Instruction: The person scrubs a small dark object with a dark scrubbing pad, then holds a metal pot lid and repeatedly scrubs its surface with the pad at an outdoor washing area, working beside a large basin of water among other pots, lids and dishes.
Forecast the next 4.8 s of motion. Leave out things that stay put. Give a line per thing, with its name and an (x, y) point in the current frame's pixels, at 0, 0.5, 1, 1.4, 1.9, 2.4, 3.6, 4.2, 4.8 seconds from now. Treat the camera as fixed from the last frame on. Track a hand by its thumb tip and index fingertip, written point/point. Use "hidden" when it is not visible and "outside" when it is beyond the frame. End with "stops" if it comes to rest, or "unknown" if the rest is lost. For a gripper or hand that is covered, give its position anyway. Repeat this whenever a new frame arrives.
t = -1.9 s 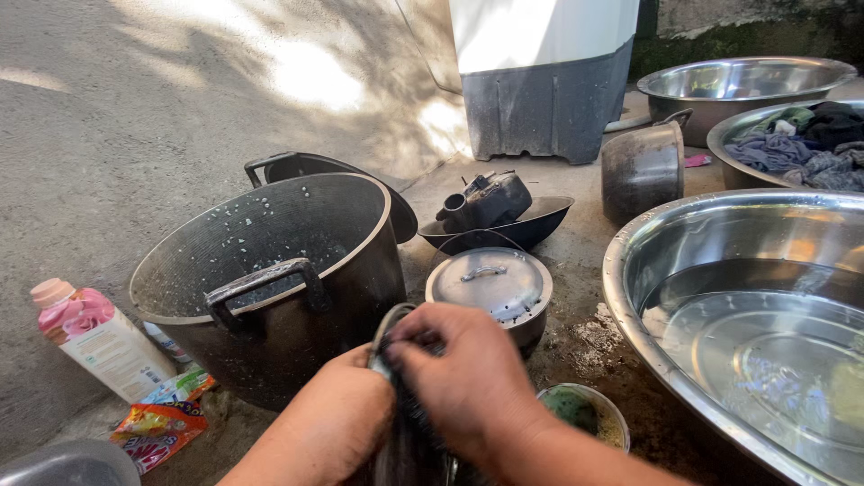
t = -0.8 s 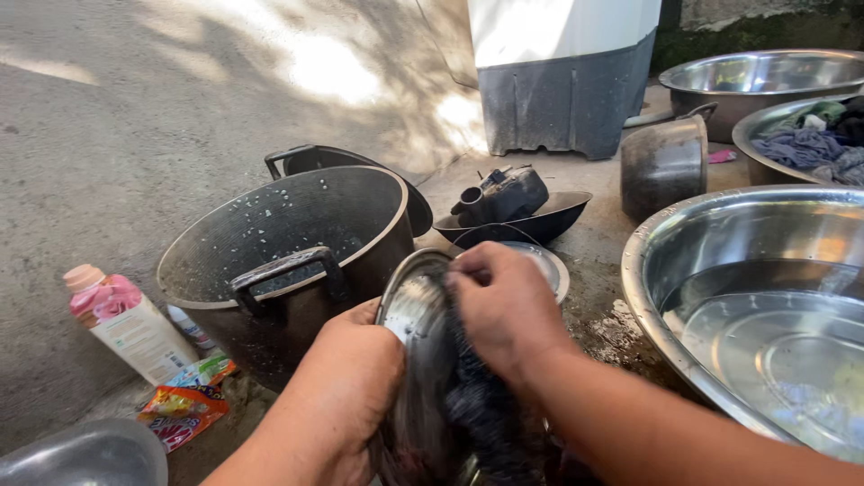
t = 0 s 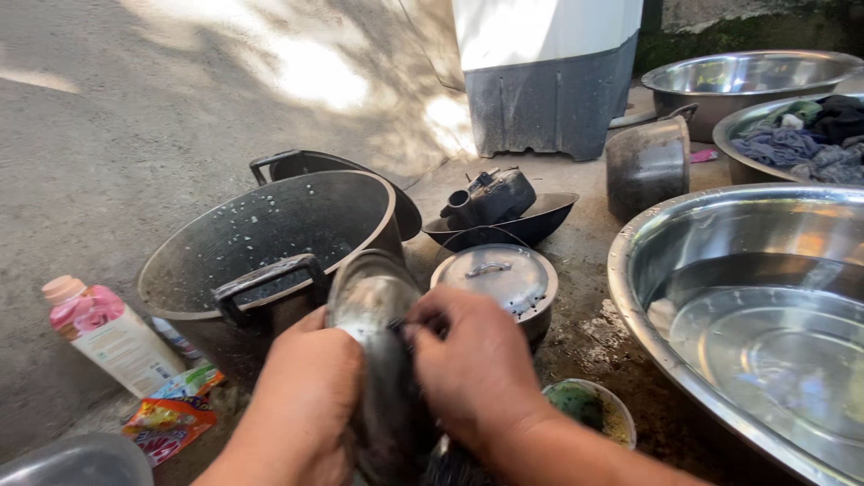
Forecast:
round metal pot lid: (385, 367) (416, 368) (418, 382) (424, 386) (467, 367) (435, 410) (423, 384) (446, 401) (426, 387)
dark scrubbing pad: (448, 456) (482, 397) (477, 407) (488, 391) (548, 358) (444, 316) (482, 391) (471, 360) (468, 382)
left hand: (385, 331)/(408, 299) (410, 328)/(431, 314) (410, 346)/(434, 331) (417, 363)/(450, 328) (440, 377)/(470, 317) (406, 393)/(426, 365) (425, 346)/(446, 321) (427, 372)/(443, 355) (430, 352)/(452, 335)
right hand: (407, 326)/(415, 321) (441, 297)/(449, 301) (420, 295)/(422, 291) (447, 283)/(447, 284) (498, 274)/(499, 278) (419, 318)/(425, 315) (436, 293)/(436, 300) (440, 292)/(447, 294) (428, 298)/(431, 301)

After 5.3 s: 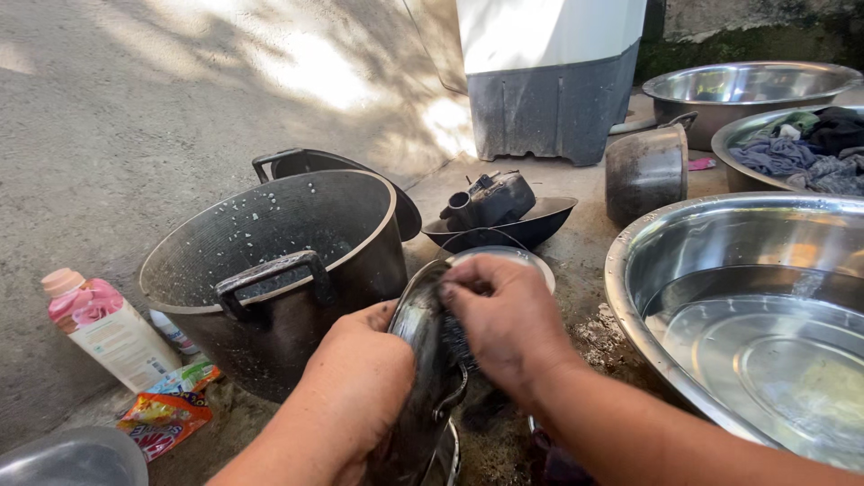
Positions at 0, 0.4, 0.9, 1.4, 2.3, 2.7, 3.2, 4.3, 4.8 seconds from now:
round metal pot lid: (427, 375) (412, 401) (429, 380) (413, 375) (424, 369) (438, 380) (433, 392) (437, 378) (447, 368)
dark scrubbing pad: (462, 344) (461, 394) (469, 363) (457, 352) (499, 375) (490, 367) (460, 347) (516, 355) (520, 335)
left hand: (417, 356)/(442, 317) (423, 345)/(439, 325) (404, 360)/(436, 316) (391, 354)/(420, 320) (401, 345)/(426, 301) (418, 340)/(449, 312) (400, 363)/(426, 335) (412, 347)/(447, 316) (414, 367)/(457, 311)
right hand: (443, 291)/(442, 298) (418, 293)/(407, 299) (441, 293)/(443, 291) (439, 292)/(445, 293) (460, 282)/(467, 287) (437, 248)/(446, 249) (434, 265)/(441, 267) (485, 255)/(479, 265) (483, 241)/(473, 244)

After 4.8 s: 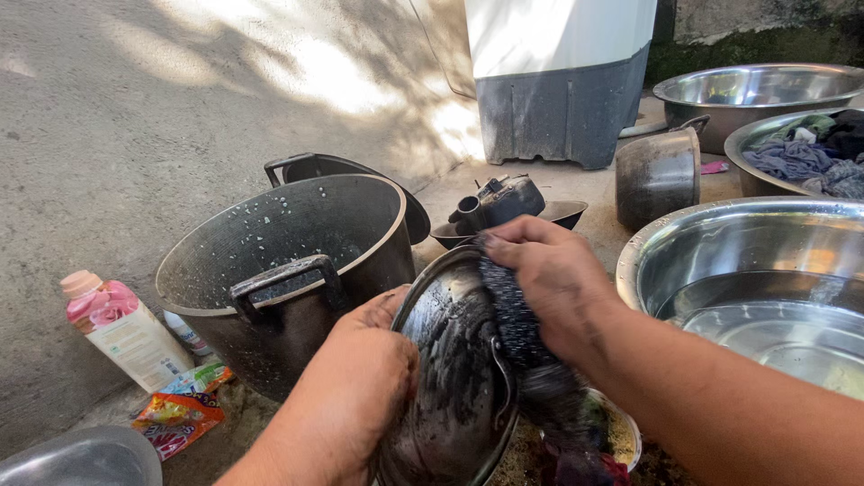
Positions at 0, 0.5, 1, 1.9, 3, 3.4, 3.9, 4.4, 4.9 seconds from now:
round metal pot lid: (451, 371) (450, 369) (439, 398) (408, 374) (420, 357) (410, 362) (418, 380) (434, 374) (463, 398)
dark scrubbing pad: (524, 337) (517, 340) (476, 370) (434, 368) (506, 415) (444, 347) (464, 359) (502, 347) (512, 364)
left hand: (417, 371)/(460, 314) (402, 373)/(434, 313) (418, 368)/(452, 329) (391, 353)/(418, 307) (394, 343)/(412, 279) (397, 341)/(427, 288) (407, 355)/(442, 315) (402, 375)/(432, 318) (428, 373)/(460, 361)
right hand: (485, 243)/(475, 246) (479, 243)/(470, 253) (433, 269)/(435, 285) (416, 299)/(420, 300) (462, 284)/(467, 285) (448, 300)/(449, 302) (452, 297)/(452, 299) (478, 280)/(485, 288) (456, 297)/(467, 287)

